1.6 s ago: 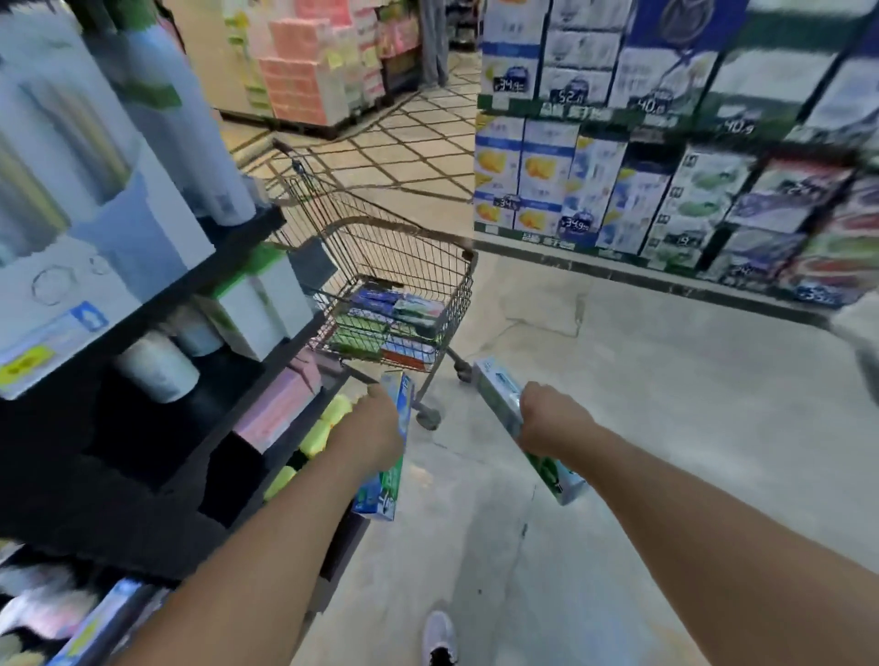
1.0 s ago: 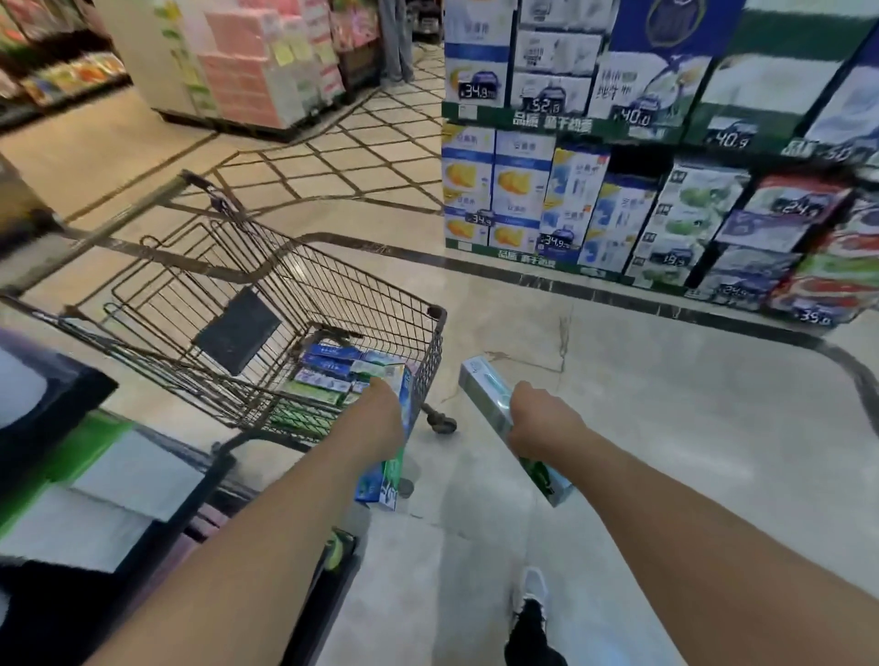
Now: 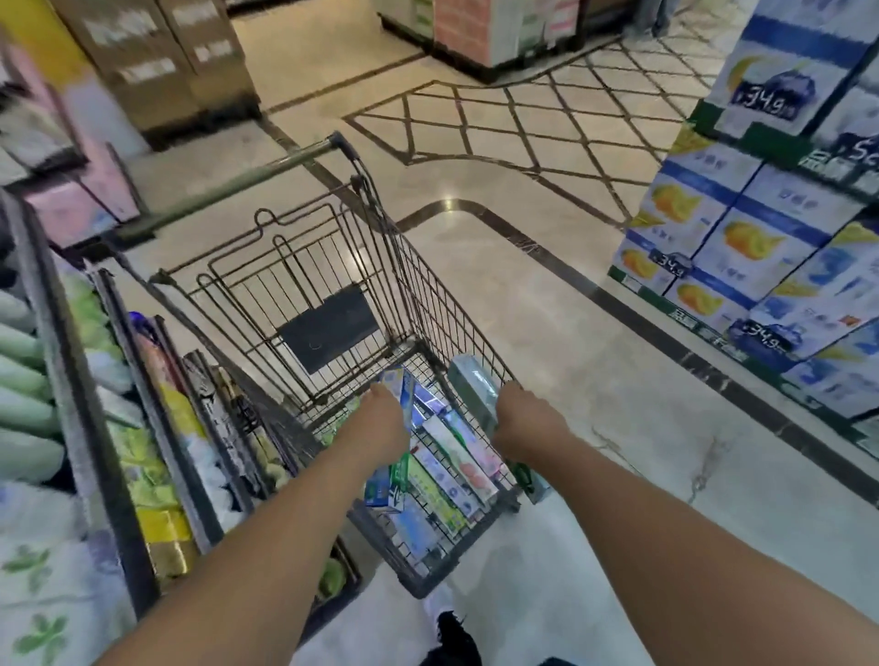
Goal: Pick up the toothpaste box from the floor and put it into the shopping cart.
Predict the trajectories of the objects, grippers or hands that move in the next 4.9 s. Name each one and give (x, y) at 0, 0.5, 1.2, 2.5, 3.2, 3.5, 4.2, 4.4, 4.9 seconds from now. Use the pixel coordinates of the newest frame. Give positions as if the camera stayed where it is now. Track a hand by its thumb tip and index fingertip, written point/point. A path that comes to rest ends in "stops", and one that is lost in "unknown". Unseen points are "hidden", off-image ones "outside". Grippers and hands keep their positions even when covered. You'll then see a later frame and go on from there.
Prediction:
blue, white and yellow toothpaste box: (393, 439) (359, 407) (387, 410) (394, 411) (393, 398) (393, 398) hidden hidden hidden
pale teal toothpaste box: (497, 426) (436, 367) (428, 372) (424, 377) (431, 384) (431, 384) hidden hidden hidden
left hand: (402, 432)/(372, 387) (363, 402)/(331, 380) (394, 407)/(358, 395) (398, 412)/(369, 399) (382, 381)/(365, 379) (374, 367)/(342, 350) (349, 643)/(304, 615) outside unknown
right hand: (501, 427)/(508, 404) (444, 374)/(446, 361) (442, 387)/(440, 367) (437, 391)/(433, 377) (423, 365)/(417, 350) (413, 355)/(400, 330) (422, 500)/(385, 465) outside unknown

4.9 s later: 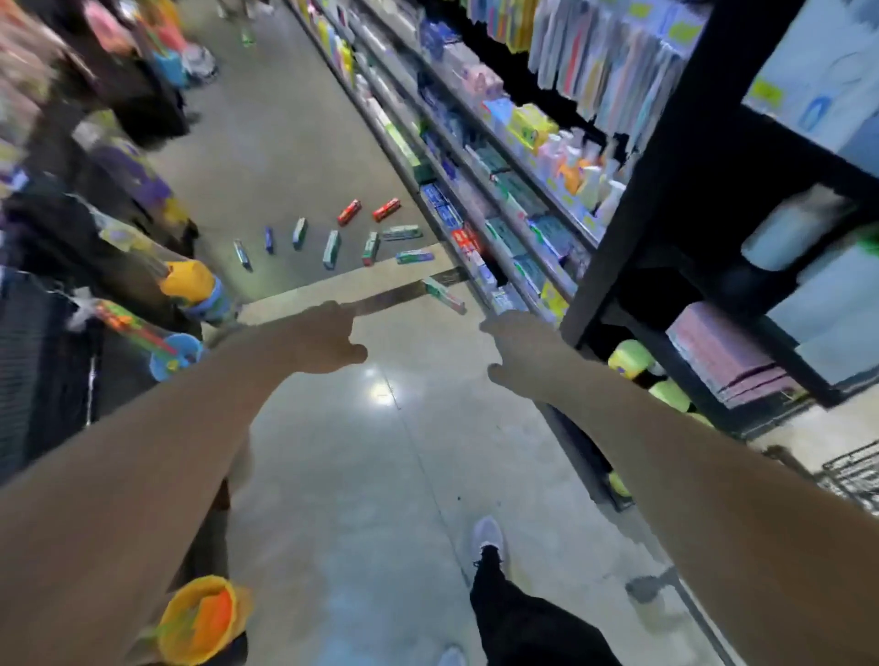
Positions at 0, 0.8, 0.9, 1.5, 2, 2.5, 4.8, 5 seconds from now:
pink and blue toothpaste box: (415, 257) (415, 257) (415, 257) (415, 257) (415, 257) (415, 257) (363, 101) (364, 76)
green, white and pink Darlie toothpaste box: (444, 294) (444, 294) (444, 294) (444, 294) (444, 294) (444, 294) (410, 127) (403, 105)
left hand: (362, 348)/(362, 311) (293, 237)/(277, 226) (285, 217)/(271, 205) (265, 136)/(259, 129) (300, 102)/(297, 100) (352, 117)/(355, 116) (362, 91)/(372, 83) (369, 63)/(368, 68)
right hand: (491, 365)/(487, 333) (384, 238)/(380, 219) (371, 224)/(369, 205) (346, 155)/(349, 145) (356, 110)/(360, 104) (386, 127)/(393, 122) (408, 123)/(417, 120) (398, 97)/(414, 94)

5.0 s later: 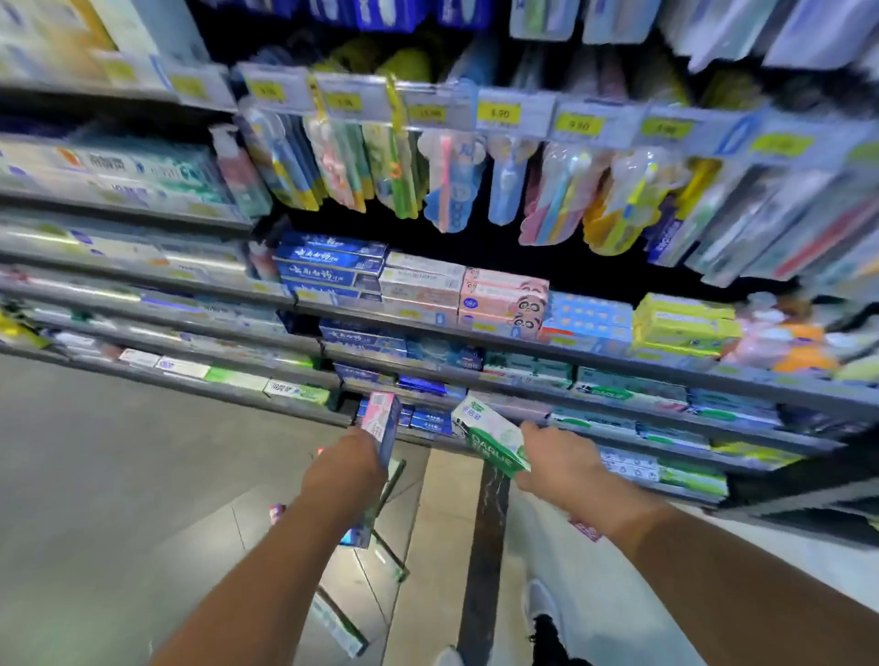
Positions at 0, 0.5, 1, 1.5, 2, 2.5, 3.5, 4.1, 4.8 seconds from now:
pink and blue toothpaste box: (369, 468) (641, 472) outside outside outside outside outside outside outside
green, white and pink Darlie toothpaste box: (525, 464) (781, 558) outside outside outside outside outside outside outside
left hand: (380, 452)/(365, 451) (673, 467)/(642, 450) outside outside outside outside outside outside outside
right hand: (522, 469)/(527, 432) (820, 578)/(866, 571) outside outside outside outside outside outside outside

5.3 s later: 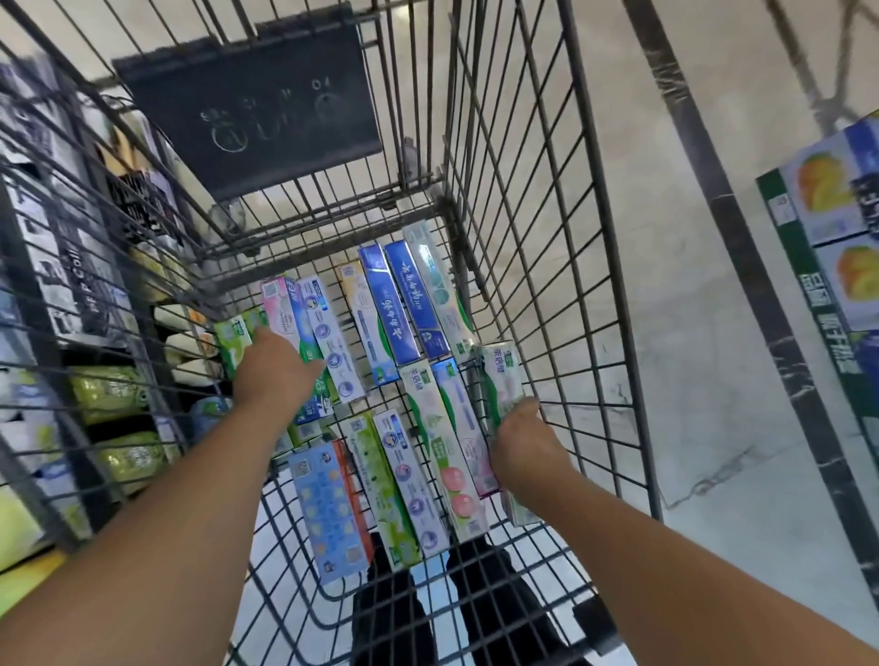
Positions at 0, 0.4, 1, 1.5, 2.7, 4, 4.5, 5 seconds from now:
pink and blue toothpaste box: (297, 352) (293, 354) (295, 349) (271, 372) hidden hidden hidden hidden
green, white and pink Darlie toothpaste box: (512, 431) (519, 433) (508, 421) (513, 457) hidden hidden hidden hidden
left hand: (322, 360)/(245, 332) (327, 363)/(245, 336) (330, 359)/(255, 334) (299, 394)/(238, 348) unknown
right hand: (501, 455)/(507, 429) (503, 470)/(520, 439) (486, 423)/(512, 394) (497, 412)/(505, 340) unknown

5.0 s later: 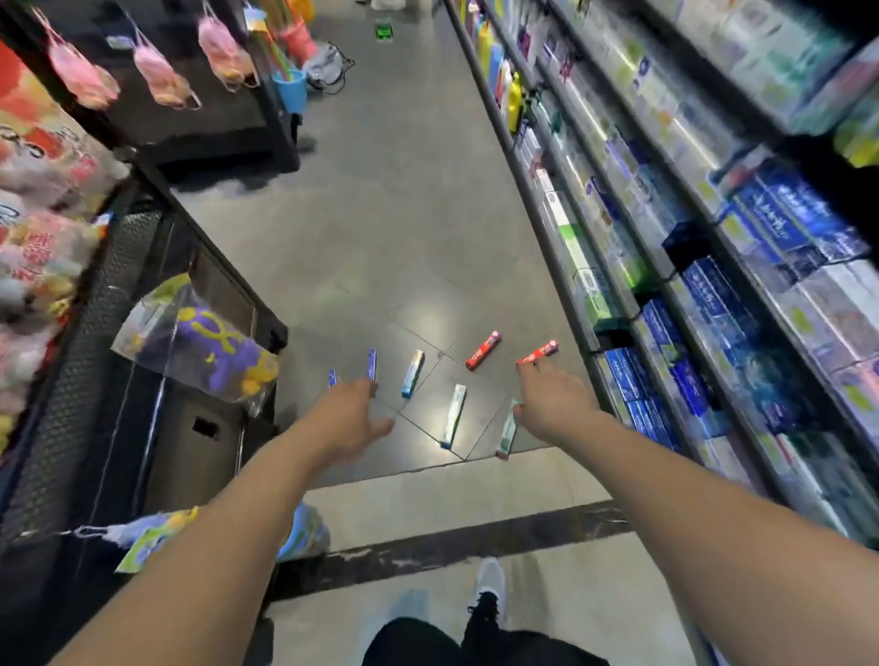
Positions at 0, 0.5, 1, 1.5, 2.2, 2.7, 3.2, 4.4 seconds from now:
pale teal toothpaste box: (453, 416) (453, 416) (453, 416) (454, 414) (451, 413) (460, 368) (548, 278) outside
green and white patterned toothpaste box: (508, 430) (508, 430) (508, 430) (508, 430) (513, 422) (529, 374) (653, 319) hidden
left hand: (388, 422)/(369, 386) (443, 333)/(435, 310) (461, 390)/(454, 371) (463, 426)/(450, 410) (455, 419)/(456, 390) (465, 372)/(466, 338) (554, 280)/(568, 226) unknown
right hand: (519, 402)/(523, 379) (516, 347)/(523, 336) (508, 404)/(517, 387) (509, 434)/(519, 420) (501, 441)/(520, 418) (525, 397)/(540, 367) (647, 363)/(678, 310) unknown

